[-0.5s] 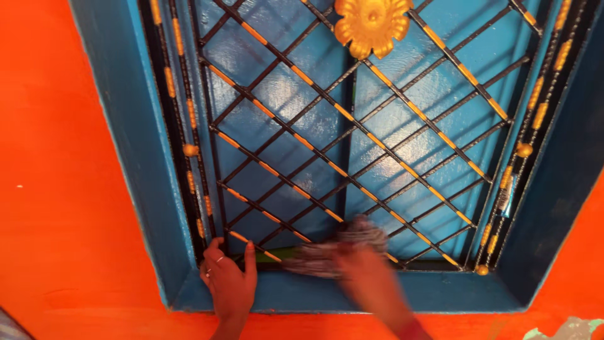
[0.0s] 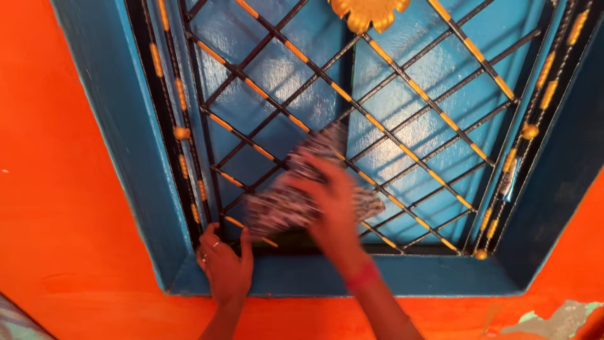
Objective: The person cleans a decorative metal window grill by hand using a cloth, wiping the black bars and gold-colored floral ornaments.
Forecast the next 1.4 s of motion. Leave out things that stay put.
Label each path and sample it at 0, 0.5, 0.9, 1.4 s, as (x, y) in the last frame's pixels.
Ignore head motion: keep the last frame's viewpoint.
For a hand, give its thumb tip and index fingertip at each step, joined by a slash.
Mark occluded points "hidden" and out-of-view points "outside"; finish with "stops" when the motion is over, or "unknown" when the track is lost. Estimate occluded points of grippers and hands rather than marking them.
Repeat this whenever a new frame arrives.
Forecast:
black and white patterned cloth: (302, 189) (332, 230) (454, 222) (392, 200)
right hand: (302, 212)/(303, 187) (364, 249)/(342, 223) (469, 215)/(471, 202) (410, 196)/(416, 156)

